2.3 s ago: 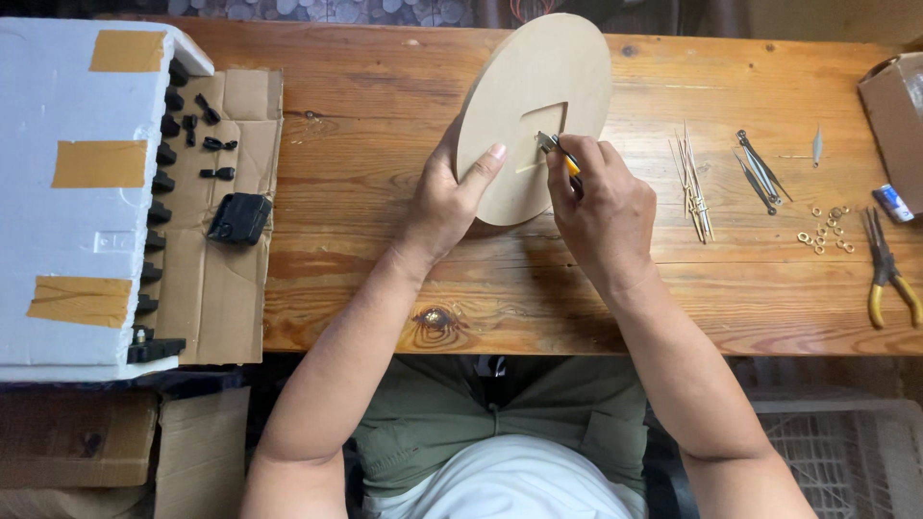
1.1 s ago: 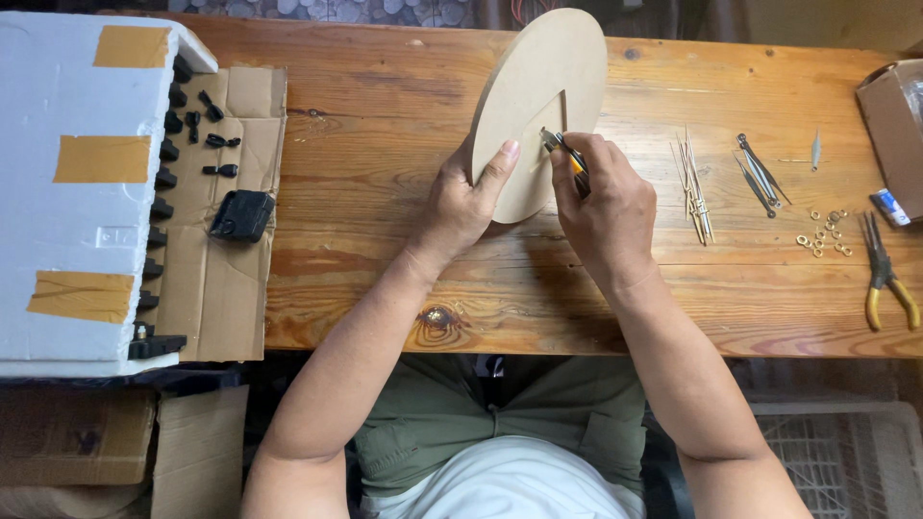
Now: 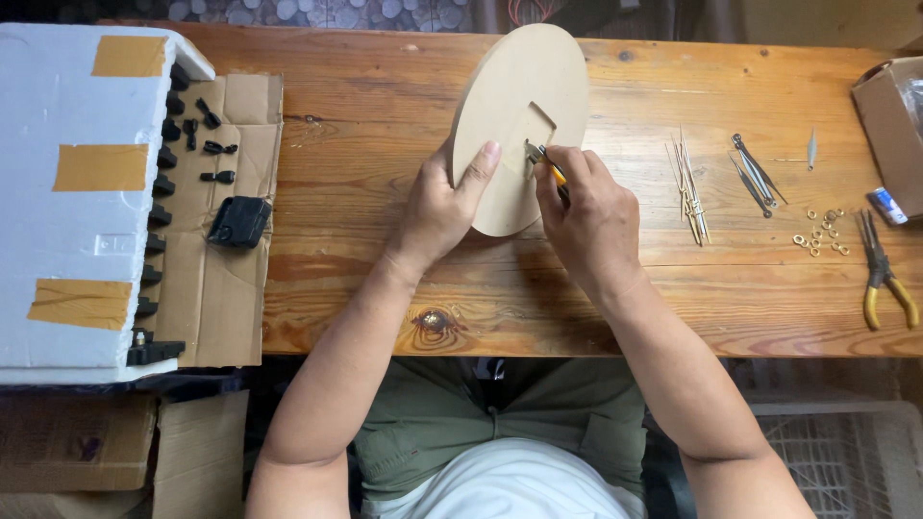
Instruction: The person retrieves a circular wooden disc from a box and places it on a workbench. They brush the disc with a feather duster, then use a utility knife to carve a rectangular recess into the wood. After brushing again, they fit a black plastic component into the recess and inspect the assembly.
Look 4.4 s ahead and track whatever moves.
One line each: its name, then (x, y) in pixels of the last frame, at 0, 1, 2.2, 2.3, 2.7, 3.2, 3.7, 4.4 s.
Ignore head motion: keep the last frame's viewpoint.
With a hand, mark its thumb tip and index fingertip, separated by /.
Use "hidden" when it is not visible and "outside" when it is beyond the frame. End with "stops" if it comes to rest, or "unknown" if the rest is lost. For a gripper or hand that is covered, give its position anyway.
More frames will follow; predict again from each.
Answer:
round wooden disc: (521, 130) (545, 115) (546, 110) (545, 110) (548, 112) (556, 114) (567, 111) (546, 115)
orange and black utility knife: (560, 182) (573, 184) (574, 191) (583, 191) (581, 190) (571, 199) (581, 213) (597, 161)
left hand: (502, 148)/(502, 141) (519, 167)/(512, 128) (513, 161)/(513, 142) (505, 155)/(508, 145) (509, 153)/(510, 154) (521, 176)/(517, 133) (540, 184)/(547, 137) (508, 149)/(513, 155)
right hand: (542, 175)/(546, 166) (560, 167)/(568, 162) (567, 161)/(569, 156) (577, 157)/(577, 151) (568, 164)/(573, 157) (563, 167)/(564, 161) (579, 158)/(561, 165) (577, 150)/(583, 139)

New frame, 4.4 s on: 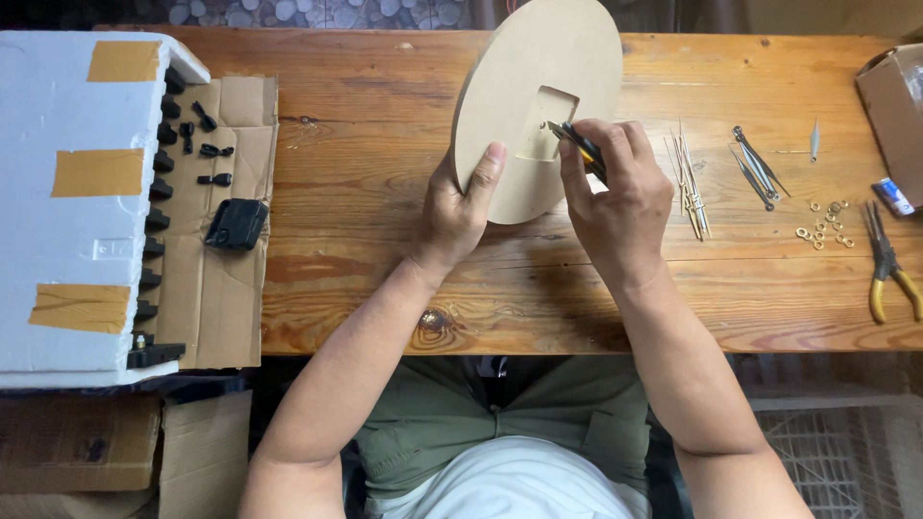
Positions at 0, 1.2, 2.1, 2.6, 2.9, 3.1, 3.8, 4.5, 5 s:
round wooden disc: (538, 111) (540, 112) (532, 113) (538, 115) (537, 115) (542, 115) (536, 114) (489, 93) (461, 92)
orange and black utility knife: (591, 156) (583, 147) (567, 139) (568, 133) (565, 138) (572, 134) (573, 137) (809, 278) (825, 302)
left hand: (500, 146)/(505, 151) (502, 146)/(506, 155) (493, 142)/(497, 158) (503, 148)/(505, 157) (504, 148)/(506, 159) (503, 146)/(505, 157) (495, 143)/(498, 158) (452, 119)/(444, 107) (421, 106)/(426, 108)
right hand: (571, 146)/(576, 134) (570, 146)/(569, 138) (568, 147)/(571, 139) (568, 141)/(569, 133) (569, 145)/(566, 140) (574, 142)/(573, 136) (576, 145)/(574, 137) (786, 279)/(805, 262) outside

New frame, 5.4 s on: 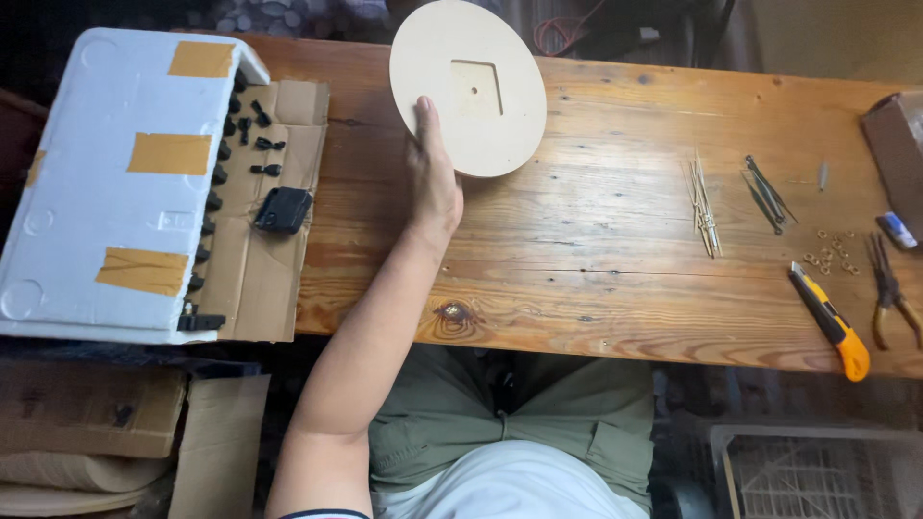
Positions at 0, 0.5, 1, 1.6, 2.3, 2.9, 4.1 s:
round wooden disc: (469, 89) (430, 87) (423, 81) (447, 93) (430, 89) (479, 85) (556, 151)
feather duster: (829, 161) (567, 150) (549, 150) (556, 113) (544, 175) (653, 123) (588, 204)
left hand: (422, 85)/(426, 89) (400, 109)/(406, 98) (392, 103)/(396, 89) (388, 89)/(399, 87) (371, 108)/(400, 87) (396, 104)/(420, 80) (542, 182)/(516, 213)

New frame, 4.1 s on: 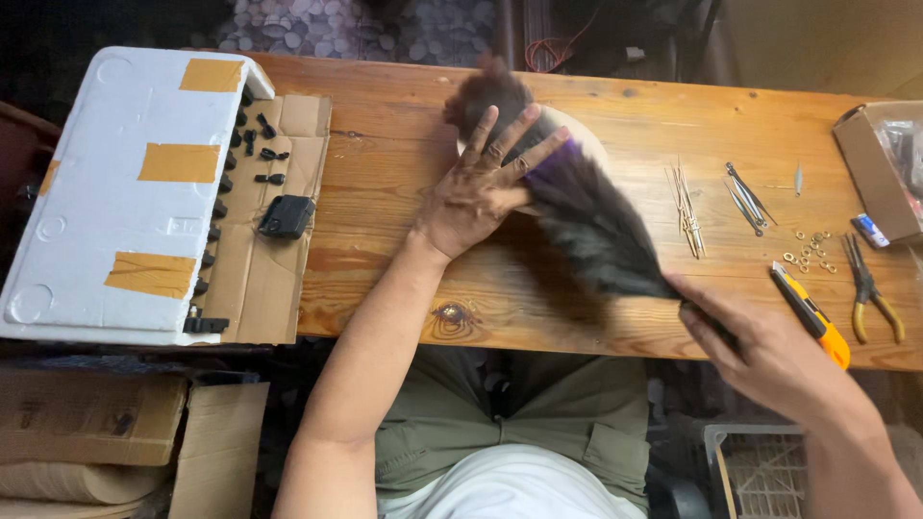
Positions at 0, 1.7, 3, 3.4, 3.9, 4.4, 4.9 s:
round wooden disc: (548, 156) (584, 149) (595, 181) (592, 187) (594, 141) (568, 145) (553, 149)
feather duster: (580, 205) hidden (913, 103) stops
left hand: (536, 186)/(511, 216) (561, 199)/(599, 207) (552, 201)/(575, 203) (531, 198)/(544, 189) (512, 163)/(483, 103) (547, 181)/(467, 116) (538, 175)/(462, 120)

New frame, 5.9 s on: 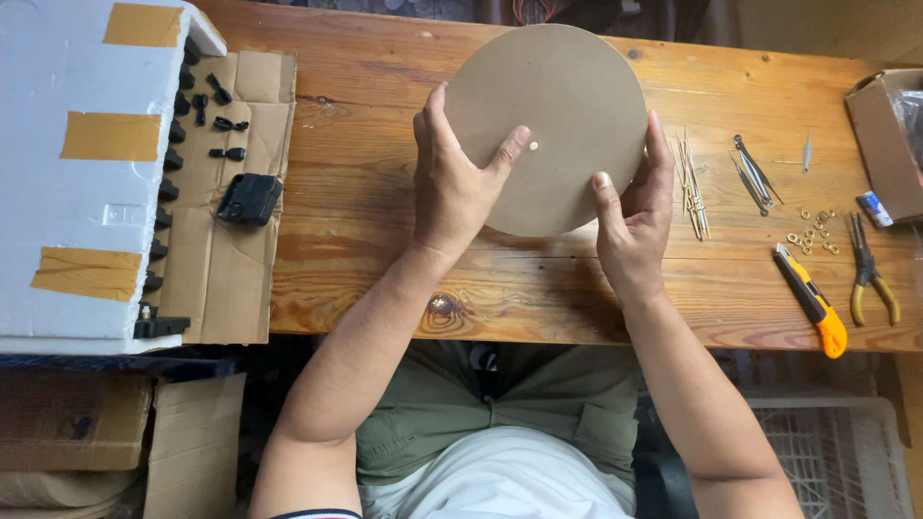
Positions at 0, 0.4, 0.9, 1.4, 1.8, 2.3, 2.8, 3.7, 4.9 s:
round wooden disc: (545, 131) (531, 140) (547, 160) (506, 184) (500, 179) (508, 179) (517, 202) (543, 307) (541, 269)
black square clock movement: (249, 199) (249, 199) (249, 199) (249, 199) (249, 199) (234, 196) (490, 145) (622, 257) (648, 275)
left hand: (526, 143)/(444, 92) (483, 112)/(451, 105) (459, 107)/(454, 145) (448, 123)/(451, 157) (446, 115)/(446, 130) (473, 143)/(469, 145) (490, 177)/(478, 146) (505, 348)/(515, 340) (487, 280)/(483, 249)
right hand: (602, 183)/(657, 129) (599, 212)/(639, 139) (629, 193)/(632, 183) (585, 163)/(595, 171) (297, 252)/(238, 206) (277, 232)/(226, 198) (502, 169)/(511, 136) (646, 279)/(651, 246) (662, 298)/(674, 280)

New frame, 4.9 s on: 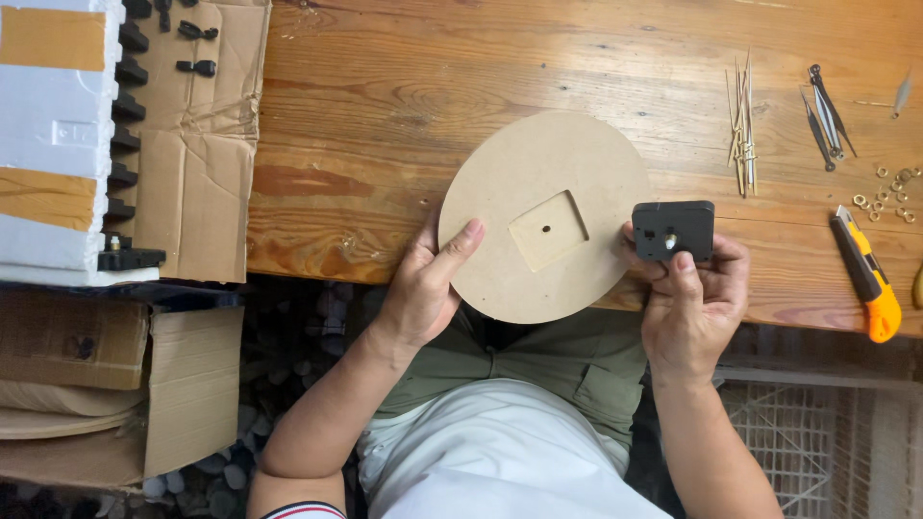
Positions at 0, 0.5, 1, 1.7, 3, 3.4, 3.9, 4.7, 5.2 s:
round wooden disc: (545, 218) (540, 217) (532, 217) (533, 216) (525, 215) (525, 217) (526, 217) (534, 230) (522, 236)
black square clock movement: (672, 232) (659, 229) (619, 219) (576, 236) (540, 224) (541, 226) (540, 228) (557, 239) (580, 248)
left hand: (481, 227)/(481, 190) (476, 229)/(475, 190) (476, 234)/(468, 184) (476, 237)/(468, 184) (481, 234)/(476, 196) (486, 244)/(486, 206) (485, 251)/(488, 219) (504, 284)/(505, 243) (525, 341)/(521, 258)
right hand: (685, 259)/(704, 239) (672, 256)/(693, 239) (631, 253)/(656, 227) (584, 266)/(590, 257) (538, 267)/(557, 237) (543, 271)/(551, 238) (544, 269)/(545, 227) (566, 280)/(578, 240) (583, 296)/(608, 243)

